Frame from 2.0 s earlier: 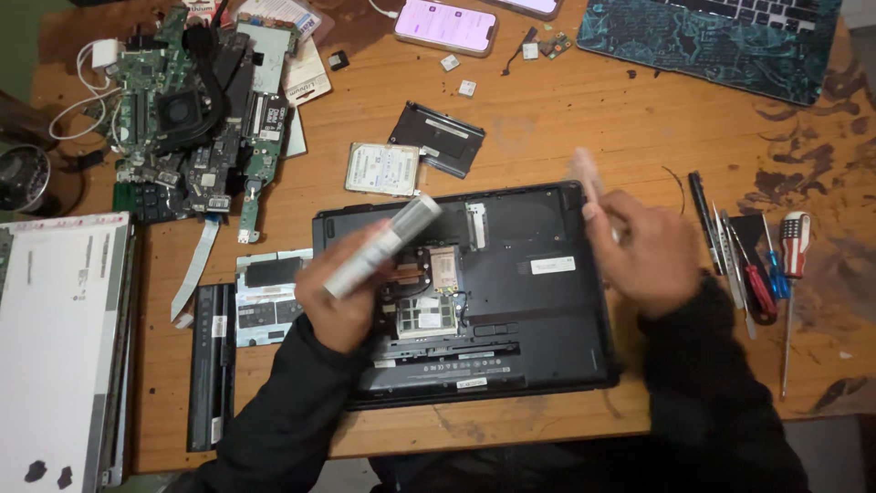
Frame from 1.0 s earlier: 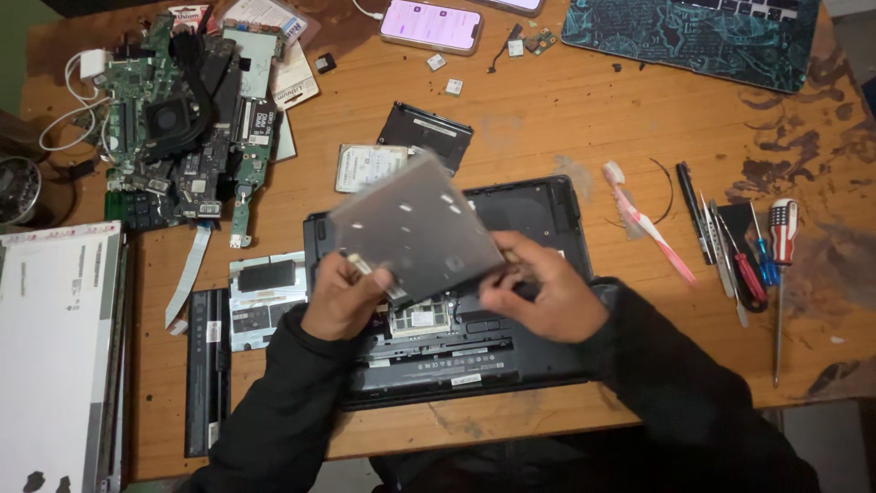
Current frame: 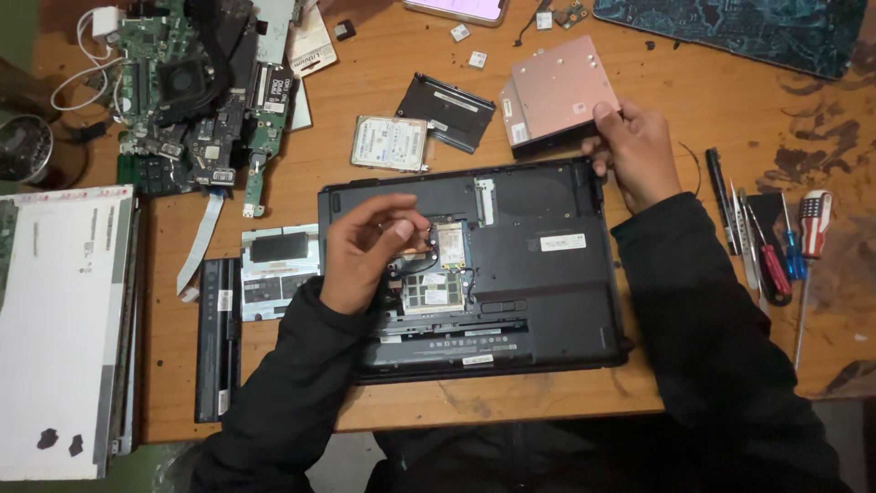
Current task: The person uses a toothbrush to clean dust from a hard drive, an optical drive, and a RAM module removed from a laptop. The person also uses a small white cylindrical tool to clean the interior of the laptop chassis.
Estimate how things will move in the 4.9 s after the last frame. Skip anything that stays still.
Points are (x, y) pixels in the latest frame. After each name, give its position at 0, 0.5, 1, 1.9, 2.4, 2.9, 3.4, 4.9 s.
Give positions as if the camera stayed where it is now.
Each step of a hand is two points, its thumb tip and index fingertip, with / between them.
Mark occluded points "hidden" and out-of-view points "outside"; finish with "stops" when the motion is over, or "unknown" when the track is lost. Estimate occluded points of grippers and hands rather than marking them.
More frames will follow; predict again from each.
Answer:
left hand: (407, 228)/(414, 203) (359, 202)/(355, 175) (420, 244)/(418, 236) (439, 276)/(448, 270) (440, 276)/(446, 269) (434, 275)/(442, 266) (440, 262)/(449, 248) (434, 288)/(444, 280)
right hand: (594, 102)/(583, 102) (611, 123)/(617, 109) (516, 217)/(523, 209) (460, 278)/(469, 266) (463, 278)/(470, 266) (462, 274)/(469, 265) (470, 274)/(471, 263) (472, 276)/(473, 269)

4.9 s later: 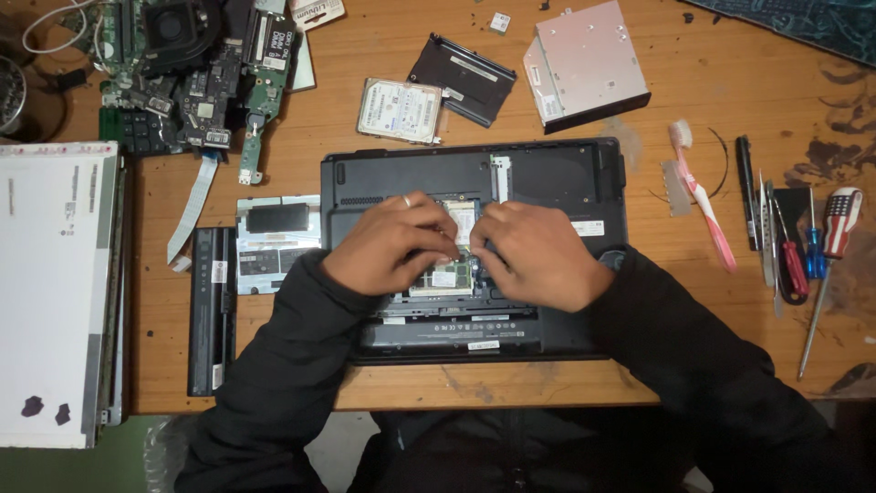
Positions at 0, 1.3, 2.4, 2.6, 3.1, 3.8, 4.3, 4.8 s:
left hand: (442, 264)/(453, 256) (443, 275)/(444, 275) (449, 264)/(449, 260) (445, 261)/(449, 257) (446, 266)/(450, 260) (441, 261)/(443, 255) (444, 266)/(432, 266) (453, 259)/(445, 248)
right hand: (482, 253)/(483, 246) (493, 243)/(487, 237) (470, 264)/(470, 260) (470, 266)/(472, 258) (469, 269)/(471, 259) (484, 251)/(474, 241) stops

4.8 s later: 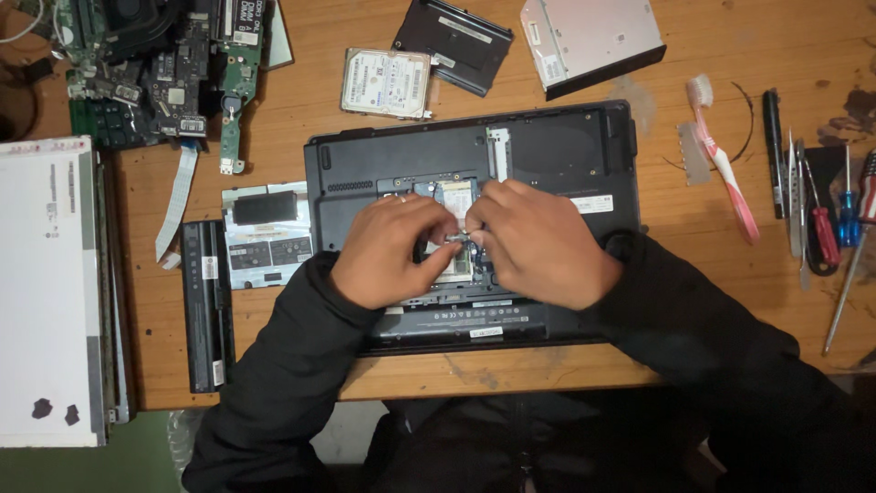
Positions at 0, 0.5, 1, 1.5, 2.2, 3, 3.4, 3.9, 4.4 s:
left hand: (454, 248)/(445, 236) (458, 240)/(456, 232) (455, 239)/(450, 235) (452, 252)/(447, 243) (423, 208)/(421, 204) (382, 273)/(388, 265) (385, 279)/(401, 261) (394, 291)/(386, 269) (378, 265)/(329, 230)
right hand: (483, 238)/(478, 230) (484, 233)/(481, 229) (489, 234)/(487, 227) (481, 252)/(485, 239) (503, 278)/(504, 270) (505, 253)/(446, 255) (515, 276)/(469, 265) (520, 268)/(471, 259) (506, 247)/(476, 230)

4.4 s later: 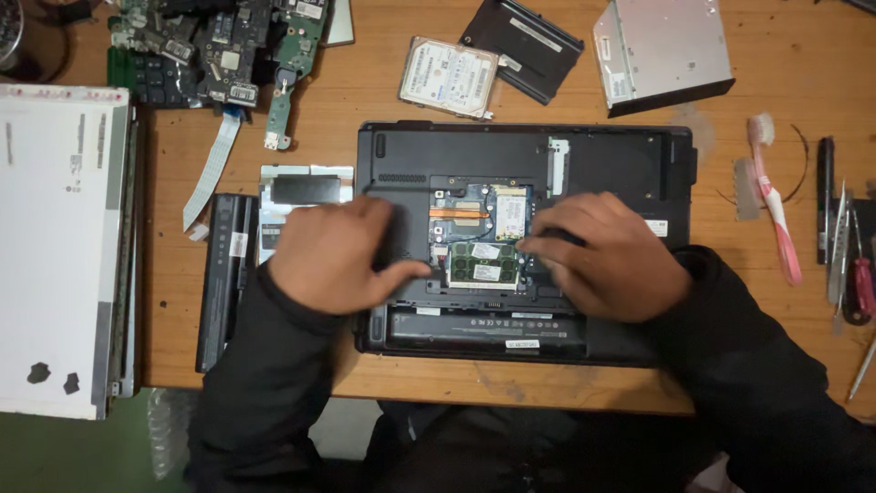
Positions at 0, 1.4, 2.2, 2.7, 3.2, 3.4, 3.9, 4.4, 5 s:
pink and white toothbrush: (772, 200) (772, 200) (772, 200) (772, 200) (775, 186) (805, 169) (555, 208) (544, 203) (555, 209)
green RAM module: (483, 264) (486, 280) (501, 245) (497, 166) (447, 149) (449, 148) (471, 176) (486, 189) (468, 181)
left hand: (428, 269)/(378, 227) (469, 299)/(446, 277) (482, 254)/(470, 244) (506, 181)/(511, 169) (453, 153)/(465, 138) (453, 156)/(470, 128) (477, 182)/(496, 151) (492, 197)/(513, 168) (474, 192)/(493, 156)
right hand: (554, 266)/(527, 245) (518, 292)/(528, 282) (536, 244)/(538, 235) (618, 162)/(625, 161) (758, 142)/(769, 181) (811, 110)/(823, 120) (536, 198)/(551, 196) (530, 201)/(546, 198) (530, 203)/(551, 202)

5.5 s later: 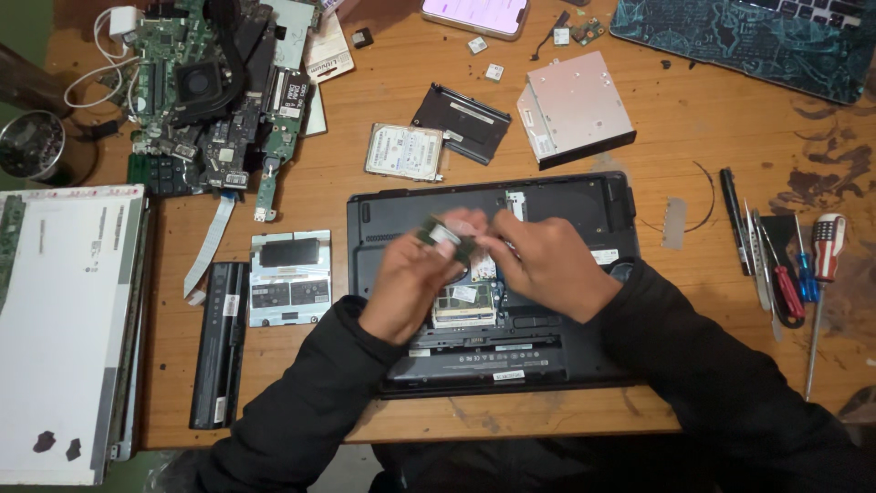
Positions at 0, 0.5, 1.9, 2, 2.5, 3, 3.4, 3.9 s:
green RAM module: (446, 238) (462, 254) (428, 231) (434, 235) (412, 224) (446, 241) (428, 230) (435, 235)
left hand: (451, 242)/(468, 215) (468, 252)/(487, 235) (432, 238)/(443, 208) (437, 236)/(451, 208) (417, 227)/(426, 197) (448, 247)/(467, 221) (432, 234)/(447, 206) (438, 238)/(452, 210)

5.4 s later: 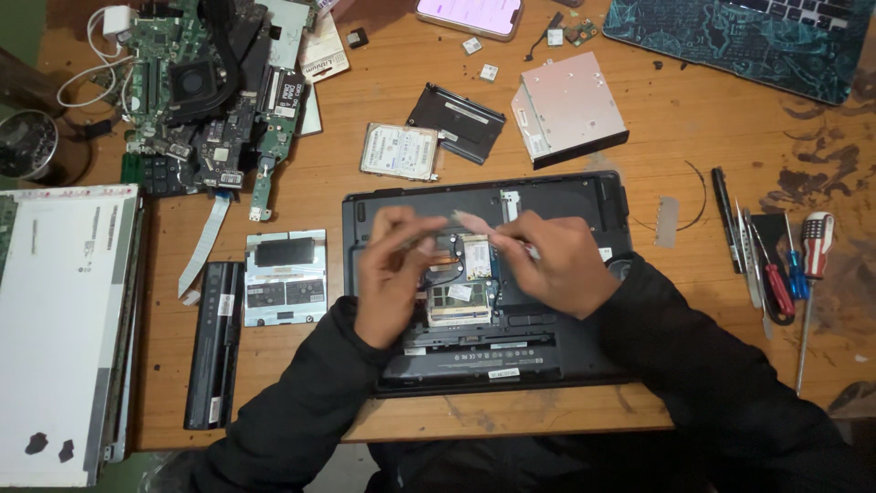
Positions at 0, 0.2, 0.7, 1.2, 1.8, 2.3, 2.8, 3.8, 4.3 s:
pink and white toothbrush: (521, 245) (537, 242) (522, 239) (526, 247) (527, 245) (519, 263) (528, 235) (519, 260) (526, 228)
green RAM module: (427, 236) (422, 233) (443, 240) (452, 259) (448, 259) (443, 256) (450, 262) stops
left hand: (432, 245)/(443, 223) (424, 242)/(431, 210) (438, 251)/(430, 198) (446, 261)/(454, 248) (440, 261)/(452, 250) (437, 255)/(448, 244) (443, 263)/(455, 254) stops
right hand: (496, 242)/(503, 236) (513, 235)/(523, 233) (501, 258)/(504, 253) (496, 270)/(499, 262) (496, 266)/(505, 264) (494, 292)/(501, 281) (497, 244)/(500, 238) (497, 285)/(504, 281) (501, 235)/(509, 231)

